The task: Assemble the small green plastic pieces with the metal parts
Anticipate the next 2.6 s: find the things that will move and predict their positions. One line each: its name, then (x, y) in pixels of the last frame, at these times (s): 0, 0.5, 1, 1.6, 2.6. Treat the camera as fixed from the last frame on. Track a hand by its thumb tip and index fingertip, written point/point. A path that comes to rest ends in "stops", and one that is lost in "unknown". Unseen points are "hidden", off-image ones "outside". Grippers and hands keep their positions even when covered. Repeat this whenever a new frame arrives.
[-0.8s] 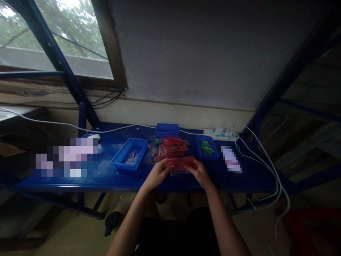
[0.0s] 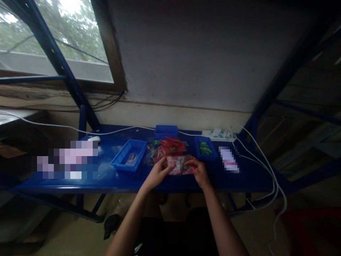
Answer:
left hand: (175, 164)/(175, 160) (174, 164)/(173, 165) (174, 165)/(172, 171) (172, 164)/(170, 174) (173, 165)/(172, 166)
right hand: (189, 166)/(184, 165) (186, 162)/(187, 153) (185, 167)/(185, 154) (186, 163)/(187, 156) (181, 171)/(178, 162)

